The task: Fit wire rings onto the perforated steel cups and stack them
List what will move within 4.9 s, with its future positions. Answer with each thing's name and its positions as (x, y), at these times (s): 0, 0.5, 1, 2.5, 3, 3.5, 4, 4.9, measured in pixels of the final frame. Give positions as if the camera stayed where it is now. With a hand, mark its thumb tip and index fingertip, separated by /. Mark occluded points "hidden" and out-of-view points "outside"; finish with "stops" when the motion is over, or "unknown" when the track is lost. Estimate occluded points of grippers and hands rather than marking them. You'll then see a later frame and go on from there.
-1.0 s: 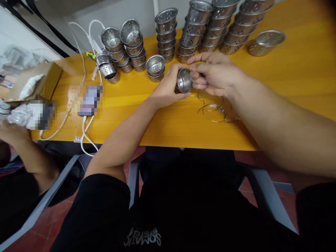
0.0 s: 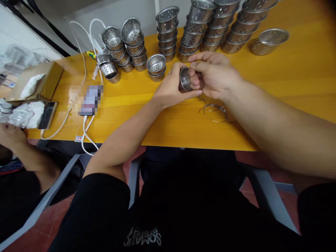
perforated steel cup: (185, 80) (185, 80) (178, 80) (180, 81) (180, 80) (177, 75) (176, 74) (159, 51)
thin wire ring: (195, 78) (197, 77) (186, 80) (183, 82) (183, 81) (185, 74) (183, 74) hidden
left hand: (197, 95)/(188, 68) (200, 94)/(188, 70) (190, 88)/(185, 76) (187, 95)/(185, 75) (187, 95)/(184, 75) (184, 85)/(180, 59) (183, 87)/(179, 59) (170, 59)/(154, 39)
right hand: (183, 69)/(190, 59) (183, 68)/(189, 60) (181, 86)/(191, 74) (183, 87)/(189, 81) (180, 87)/(187, 82) (185, 74)/(186, 72) (184, 76)/(183, 79) (200, 57)/(191, 53)

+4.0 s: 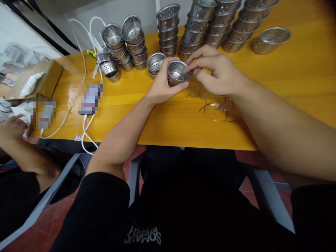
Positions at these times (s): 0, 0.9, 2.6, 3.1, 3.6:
perforated steel cup: (177, 73) (160, 49) (154, 59) stops
left hand: (184, 85)/(180, 58) (171, 57)/(155, 37) (165, 66)/(165, 33) (188, 82)/(187, 75) (185, 81)/(187, 63)
right hand: (185, 74)/(183, 78) (201, 54)/(193, 51) unknown

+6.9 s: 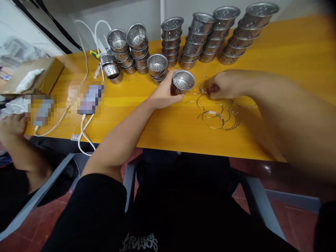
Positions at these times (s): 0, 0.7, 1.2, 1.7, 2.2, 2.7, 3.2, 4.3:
thin wire ring: (205, 87) (216, 68) (192, 75) (190, 78) (189, 79) (187, 87) (186, 87) (183, 84)
left hand: (181, 95)/(182, 73) (180, 89)/(179, 64) (183, 89)/(181, 67) (189, 93)/(184, 70) (191, 93)/(187, 71) (189, 97)/(186, 79) (189, 98)/(186, 77) (186, 95)/(183, 68)
right hand: (212, 95)/(212, 96) (214, 66)/(212, 66) (187, 76)/(187, 76) (184, 77)/(184, 77) (182, 75)/(186, 78) (188, 87)/(192, 85) (188, 89)/(191, 85) (184, 88)/(177, 87)

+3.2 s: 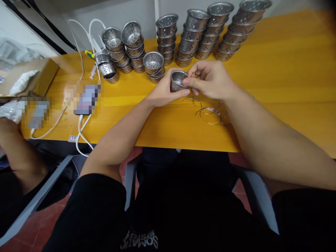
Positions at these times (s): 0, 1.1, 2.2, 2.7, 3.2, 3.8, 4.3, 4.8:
perforated steel cup: (153, 62) (153, 62) (153, 62) (153, 62) (153, 62) (154, 66) (140, 71) (130, 70)
perforated steel cup: (179, 80) (177, 77) (150, 49) (152, 52) (153, 56) (154, 56) (138, 61) (128, 60)
short stack of steel cups: (155, 76) (155, 76) (155, 76) (155, 76) (155, 76) (155, 74) (141, 79) (132, 77)
left hand: (186, 94)/(183, 74) (183, 92)/(179, 65) (156, 56)/(139, 34) unknown
right hand: (184, 85)/(187, 81) (181, 85)/(174, 84) (184, 73)/(184, 64) (183, 77)/(180, 73) (179, 82)/(179, 75) (184, 72)/(184, 68) (184, 72)/(184, 70) (184, 73)/(184, 72)

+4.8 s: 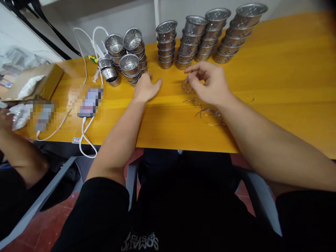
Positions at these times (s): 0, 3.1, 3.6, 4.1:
perforated steel cup: (132, 74) (121, 74) stops
perforated steel cup: (130, 65) (118, 66) stops
short stack of steel cups: (133, 81) (126, 83) stops
tall stack of steel cups: (231, 44) hidden hidden (259, 44)
perforated steel cup: (245, 22) hidden hidden (198, 46)
perforated steel cup: (250, 12) hidden hidden (208, 35)
left hand: (159, 82)/(154, 77) (157, 82)/(154, 83) (157, 82)/(155, 83) (178, 87)/(173, 61)

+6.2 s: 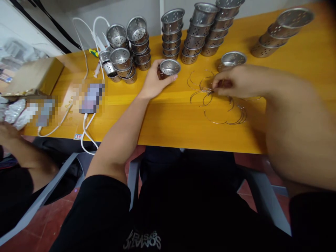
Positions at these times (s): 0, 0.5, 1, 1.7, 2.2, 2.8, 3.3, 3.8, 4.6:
perforated steel cup: (169, 70) (170, 68) (173, 69) (180, 74) (187, 78) (184, 79) (186, 79) (184, 78) (182, 76)
thin wire ring: (211, 87) (213, 70) (208, 71) (206, 69) (198, 74) (196, 78) (192, 83) (190, 81) (187, 77)
left hand: (176, 78)/(173, 61) (178, 78)/(170, 60) (177, 81)/(172, 57) (184, 86)/(181, 62) (193, 91)/(190, 67) (193, 82)/(190, 76) (192, 95)/(191, 72) (192, 92)/(189, 70) (194, 84)/(190, 61)
right hand: (217, 92)/(216, 91) (209, 68)/(211, 69) (207, 69)/(204, 70) (198, 67)/(203, 67) (188, 72)/(196, 74) (198, 78)/(194, 77) (199, 86)/(199, 81) (192, 87)/(194, 77) (192, 82)/(187, 78)

